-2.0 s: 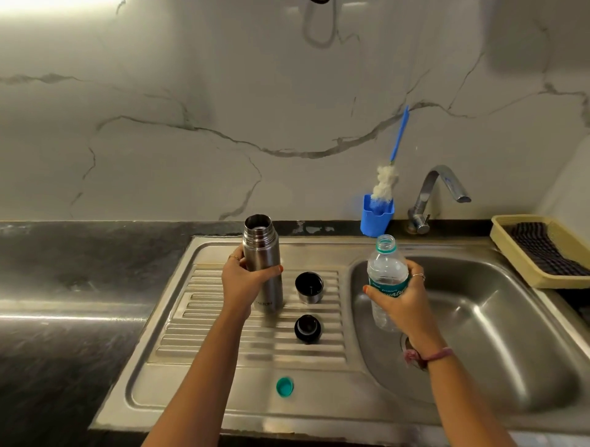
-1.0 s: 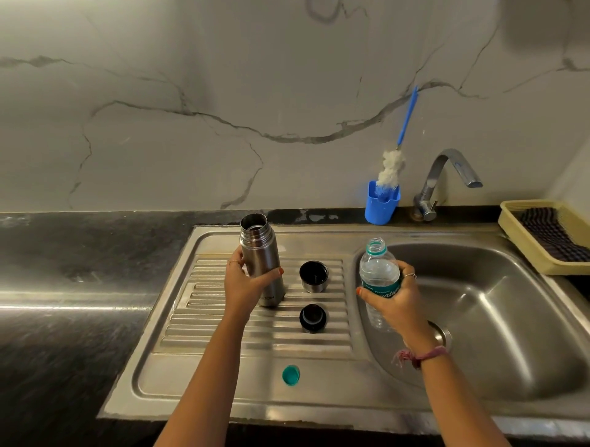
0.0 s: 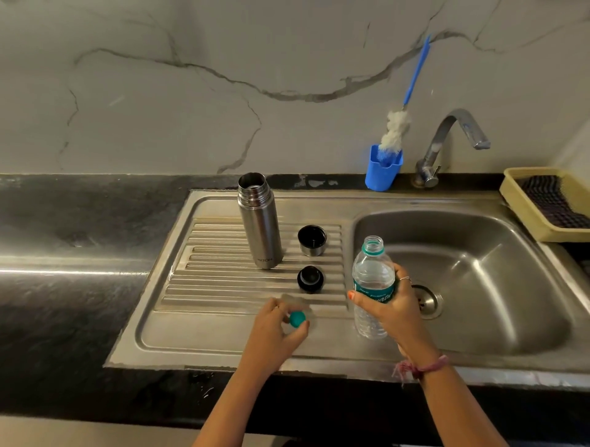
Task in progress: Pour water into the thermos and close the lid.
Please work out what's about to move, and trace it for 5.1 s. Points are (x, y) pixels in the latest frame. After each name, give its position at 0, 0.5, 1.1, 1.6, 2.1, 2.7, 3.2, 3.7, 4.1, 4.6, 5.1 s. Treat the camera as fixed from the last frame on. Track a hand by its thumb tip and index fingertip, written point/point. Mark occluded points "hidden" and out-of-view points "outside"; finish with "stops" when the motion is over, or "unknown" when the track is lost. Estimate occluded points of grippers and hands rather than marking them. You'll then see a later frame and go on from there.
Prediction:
clear plastic water bottle: (373, 287) (363, 291) (363, 290) (361, 306) (365, 292) (369, 276) (366, 196) (337, 178) (329, 179) stops
teal bottle cap: (297, 319) (336, 244) (348, 247) (349, 252) (347, 237) (345, 232) (366, 148) (338, 142) (331, 146) stops
left hand: (308, 323)/(307, 308) (340, 253)/(330, 240) (346, 253)/(348, 237) (354, 244)/(362, 236) (341, 239)/(344, 227) (337, 237)/(339, 219) (247, 251)/(248, 245) (255, 246)/(244, 236) (253, 250)/(246, 239) (255, 253)/(248, 241) (264, 257)/(245, 238)
right hand: (350, 296)/(376, 265) (341, 307)/(361, 269) (339, 306)/(358, 267) (352, 323)/(345, 289) (349, 304)/(350, 269) (363, 308)/(361, 259) (353, 214)/(364, 198) (327, 193)/(345, 181) (321, 191)/(338, 179) (331, 203)/(354, 183) (311, 283)/(327, 250)

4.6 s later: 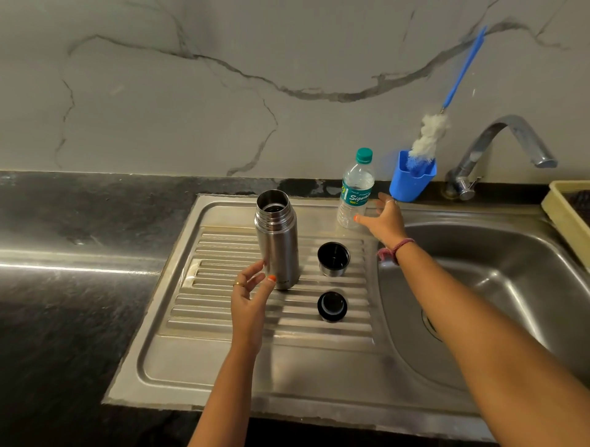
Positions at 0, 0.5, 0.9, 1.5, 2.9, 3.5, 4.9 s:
stainless steel thermos: (278, 241) (278, 241) (278, 242) (280, 247) (516, 287) (527, 291) (534, 300)
black thermos stopper: (332, 306) (332, 306) (329, 306) (393, 296) outside outside outside
left hand: (273, 279)/(264, 263) (283, 283)/(260, 259) (305, 263)/(259, 236) (307, 262)/(279, 244) (538, 319)/(492, 269) (549, 324)/(502, 273) (558, 331)/(512, 276)
right hand: (355, 216)/(379, 194) (337, 318)/(354, 276) (321, 327)/(334, 293) (382, 319)/(403, 293) outside outside outside

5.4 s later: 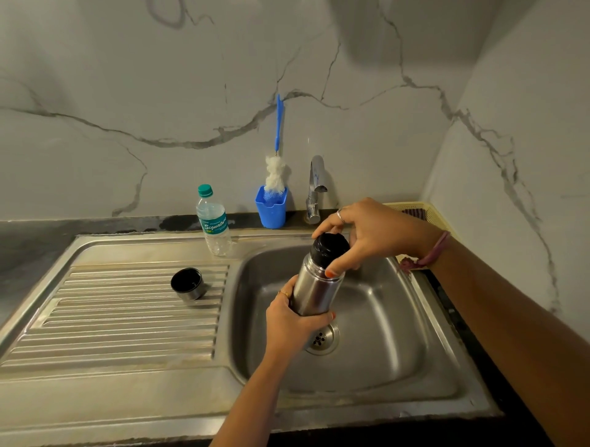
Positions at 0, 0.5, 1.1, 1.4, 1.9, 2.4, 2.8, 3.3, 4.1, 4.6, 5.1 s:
stainless steel thermos: (313, 296) (316, 298) (319, 297) (317, 300) (316, 295) (321, 298) (322, 299) (323, 298) (294, 294) (207, 291) (128, 298)
black thermos stopper: (330, 250) (332, 252) (330, 247) (329, 254) (324, 243) (327, 251) (326, 249) (336, 252) (296, 239) (208, 227) (123, 235)
left hand: (334, 318)/(306, 279) (336, 320)/(311, 280) (338, 320)/(314, 283) (336, 325)/(315, 289) (335, 318)/(316, 283) (339, 322)/(320, 286) (342, 317)/(318, 284) (343, 319)/(323, 284) (313, 314)/(292, 281) (231, 308)/(212, 279) (154, 313)/(132, 283)
right hand: (328, 268)/(310, 235) (311, 265)/(319, 238) (315, 238)/(332, 228) (320, 272)/(311, 253) (303, 238)/(314, 224) (318, 235)/(316, 242) (321, 223)/(330, 238) (322, 255)/(319, 243) (293, 224)/(293, 206) (246, 268)/(246, 263) (181, 303)/(208, 264)

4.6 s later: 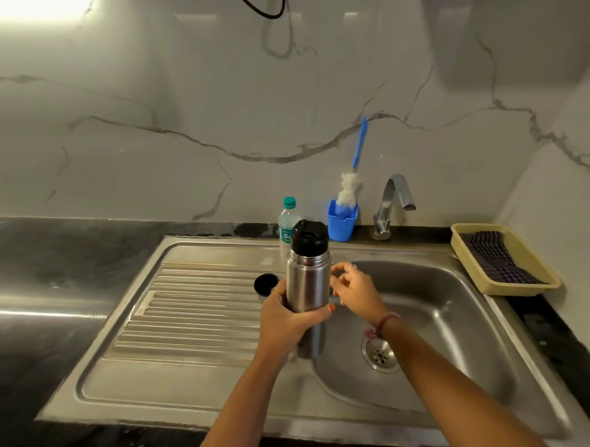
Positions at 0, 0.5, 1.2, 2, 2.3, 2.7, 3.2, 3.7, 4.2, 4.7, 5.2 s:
stainless steel thermos: (308, 297) (238, 296) (236, 297) (278, 300) (280, 301) (278, 299) (278, 301) (277, 302) (277, 301) (279, 302) (280, 296)
black thermos stopper: (310, 238) (236, 240) (238, 245) (289, 249) (292, 249) (291, 254) hidden hidden hidden hidden hidden
steel thermos cup lid: (266, 287) (266, 287) (311, 282) (362, 241) (334, 238) (280, 234) (276, 250) (275, 254) (274, 253) (276, 257) (292, 254)
left hand: (330, 315)/(312, 286) (260, 312)/(241, 283) (257, 314)/(240, 287) (297, 320)/(279, 286) (298, 319)/(281, 286) (298, 318)/(281, 283) (296, 319)/(280, 283) (296, 322)/(281, 285) (295, 320)/(280, 284) (295, 325)/(283, 287) (298, 315)/(280, 275)
right hand: (330, 278)/(329, 274) (264, 306)/(285, 271) (303, 296)/(318, 271) (362, 259)/(356, 221) (333, 252)/(337, 215) (282, 247)/(284, 208) (256, 255)/(291, 229) (260, 255)/(293, 240) (260, 251)/(283, 230) (285, 277)/(260, 226) (268, 238)/(309, 244)

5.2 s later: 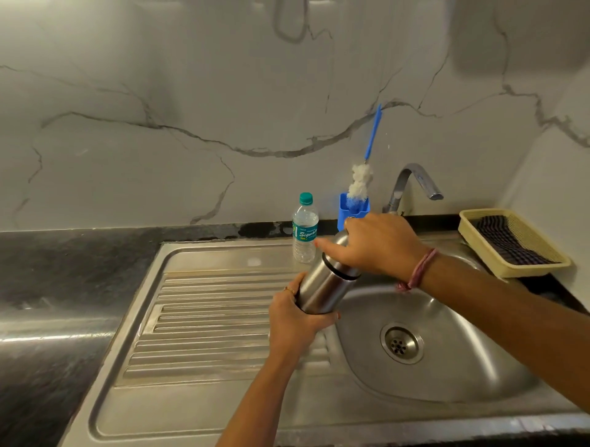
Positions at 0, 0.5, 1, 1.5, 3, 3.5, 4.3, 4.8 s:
stainless steel thermos: (319, 300) (317, 303) (318, 304) (324, 305) (316, 306) (298, 298) (243, 245) (234, 228)
steel thermos cup lid: (344, 255) (342, 257) (342, 258) (355, 263) (329, 264) (307, 248) (241, 206) (231, 194)
left hand: (341, 318)/(317, 277) (340, 324)/(320, 284) (341, 326)/(320, 285) (343, 332)/(329, 289) (337, 324)/(317, 292) (321, 311)/(299, 281) (258, 255)/(249, 241) (250, 232)/(240, 225)
right hand: (311, 239)/(352, 242) (349, 269)/(323, 237) (343, 261)/(330, 239) (348, 287)/(327, 252) (313, 256)/(313, 258) (284, 253)/(285, 217) (240, 247)/(242, 222) (231, 229)/(235, 207)

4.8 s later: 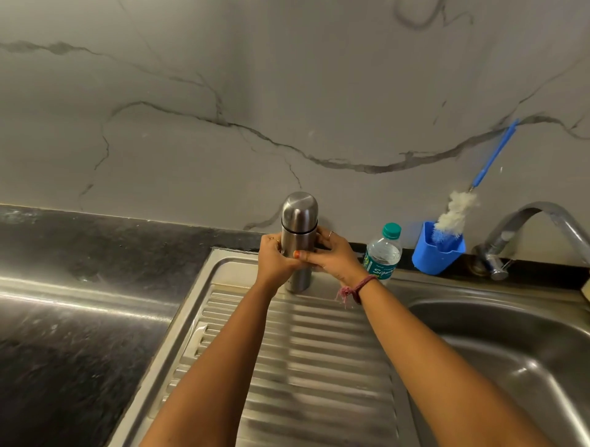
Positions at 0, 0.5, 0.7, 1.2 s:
left hand: (316, 261)/(303, 249) (313, 259)/(300, 244) (313, 260)/(297, 243) (320, 263)/(280, 231)

